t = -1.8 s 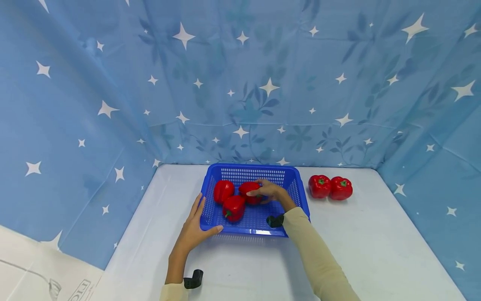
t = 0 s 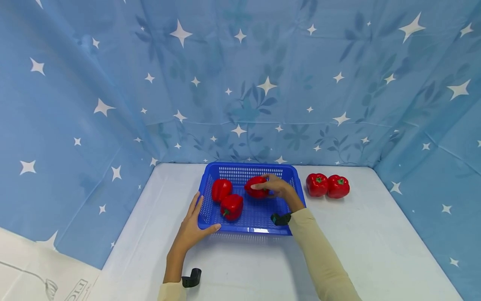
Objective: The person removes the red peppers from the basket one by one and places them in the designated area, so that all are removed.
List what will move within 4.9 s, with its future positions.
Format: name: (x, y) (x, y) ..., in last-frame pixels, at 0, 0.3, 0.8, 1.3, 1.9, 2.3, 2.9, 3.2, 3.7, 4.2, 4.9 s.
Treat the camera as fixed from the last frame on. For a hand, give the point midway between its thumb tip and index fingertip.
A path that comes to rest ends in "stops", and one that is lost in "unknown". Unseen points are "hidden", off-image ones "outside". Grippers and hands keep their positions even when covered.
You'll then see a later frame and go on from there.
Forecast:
red bell pepper: (257, 187) (258, 185) (261, 181) (265, 178) (269, 176) (273, 175) (275, 174) (277, 173) (286, 170) (294, 170) (311, 175)
right hand: (261, 182) (263, 180) (265, 176) (271, 174) (275, 168) (276, 165) (278, 165) (281, 163) (290, 162) (300, 163) (319, 169)

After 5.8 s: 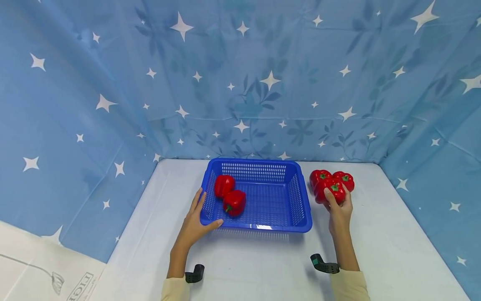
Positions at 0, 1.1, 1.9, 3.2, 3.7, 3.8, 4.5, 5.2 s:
right hand: (337, 186) (339, 196) unknown

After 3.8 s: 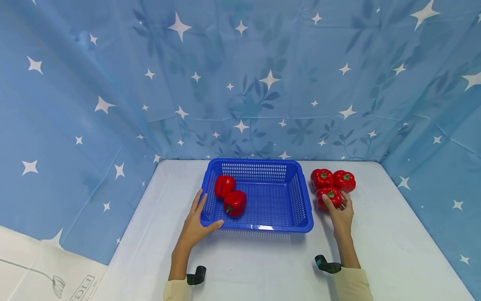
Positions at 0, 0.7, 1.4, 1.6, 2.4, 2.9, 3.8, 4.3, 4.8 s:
right hand: (340, 194) (351, 188) (344, 179) (338, 176) (299, 175) (283, 176) (258, 180) (246, 188) (242, 193)

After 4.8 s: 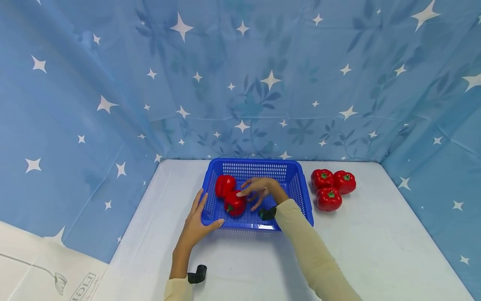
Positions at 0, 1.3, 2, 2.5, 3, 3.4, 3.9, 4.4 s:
red bell pepper: (235, 204) (237, 203) (241, 199) (245, 198) (249, 193) (249, 191) (251, 184) (254, 183)
right hand: (242, 193) (239, 196) (242, 195) (246, 194) (249, 190) (251, 186) (256, 180) (260, 180)

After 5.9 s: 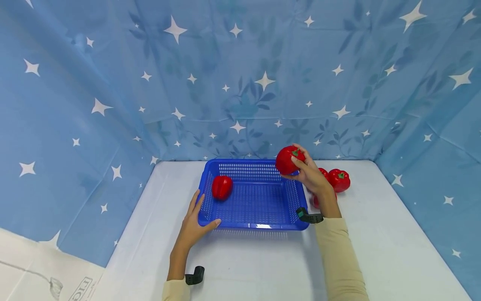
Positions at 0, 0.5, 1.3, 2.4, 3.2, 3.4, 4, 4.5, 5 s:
red bell pepper: (290, 161) (308, 155) (349, 165) (352, 195) (346, 197) stops
right hand: (296, 150) (315, 147) (360, 159) (362, 189) (354, 191) (354, 192) (354, 192) (355, 192) (359, 192)

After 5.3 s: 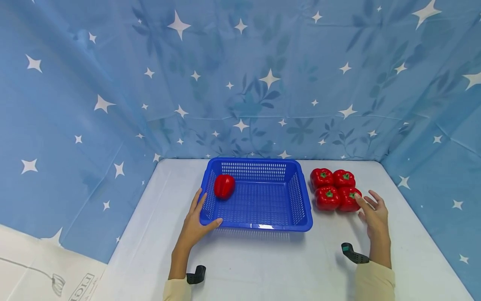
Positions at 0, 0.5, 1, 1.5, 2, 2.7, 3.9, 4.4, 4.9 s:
right hand: (369, 192) (375, 181) (359, 169) (337, 161) (301, 155) (264, 168) (244, 182) (237, 181) (230, 181)

